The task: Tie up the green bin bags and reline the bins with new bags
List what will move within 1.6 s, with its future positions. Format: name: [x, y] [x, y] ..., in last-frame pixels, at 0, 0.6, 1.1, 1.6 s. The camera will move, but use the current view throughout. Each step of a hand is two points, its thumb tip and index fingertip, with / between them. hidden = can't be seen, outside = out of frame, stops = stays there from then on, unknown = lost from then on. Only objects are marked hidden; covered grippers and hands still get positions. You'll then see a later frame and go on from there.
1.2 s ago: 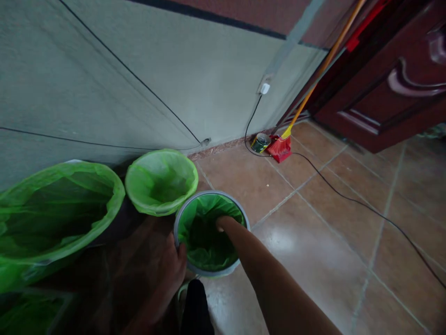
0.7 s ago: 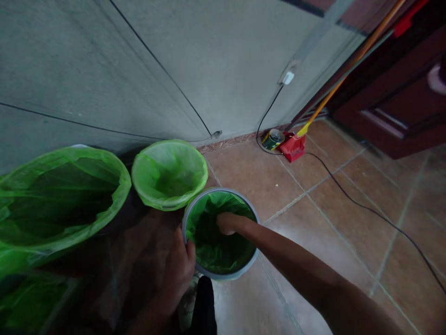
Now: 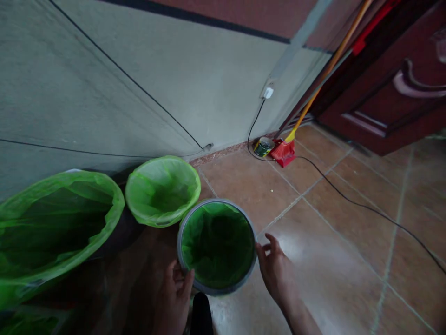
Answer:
small blue bin with grey rim and green liner: [217, 247] [238, 189] [224, 173] [221, 171]
left hand: [191, 267]/[182, 259] [222, 202]/[219, 197] [201, 231]/[199, 229] [175, 256]/[175, 254]
right hand: [248, 242]/[252, 234] [261, 200]/[259, 194] [235, 183]/[236, 185] [224, 197]/[224, 202]

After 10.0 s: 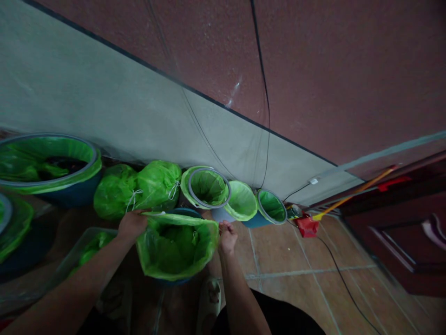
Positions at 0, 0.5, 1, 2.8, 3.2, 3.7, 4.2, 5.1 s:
green bin bag with white drawstring: [176, 246] [175, 248] [178, 249] [171, 254] [177, 254] [176, 252] [176, 259] [175, 255]
right hand: [223, 224]/[223, 225] [210, 245]/[210, 247] [209, 255]/[208, 267] unknown

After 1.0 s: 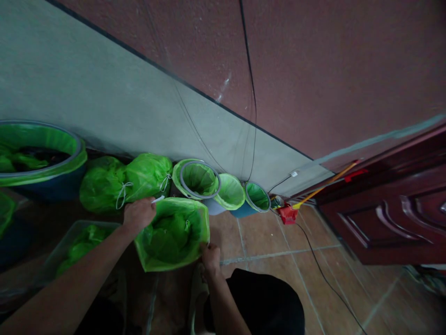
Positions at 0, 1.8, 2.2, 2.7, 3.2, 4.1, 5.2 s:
left hand: [153, 204]/[154, 209] [173, 205]/[178, 196] [185, 214]/[184, 218] [180, 207]/[178, 211] unknown

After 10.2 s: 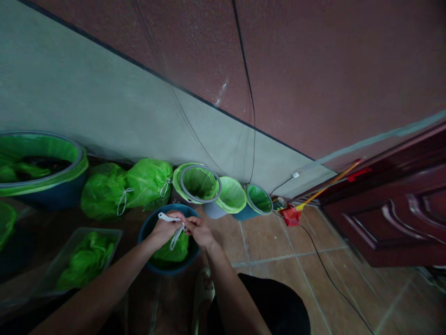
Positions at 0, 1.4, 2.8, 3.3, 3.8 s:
green bin bag with white drawstring: [172, 249] [170, 240] [120, 177] [103, 165] [103, 165]
left hand: [183, 223]/[184, 224] [175, 251]/[182, 230] [80, 158]/[90, 167] [131, 169]/[140, 182] [137, 176]/[144, 182]
right hand: [180, 220]/[182, 225] [182, 229]/[177, 228] [141, 165]/[137, 164] unknown

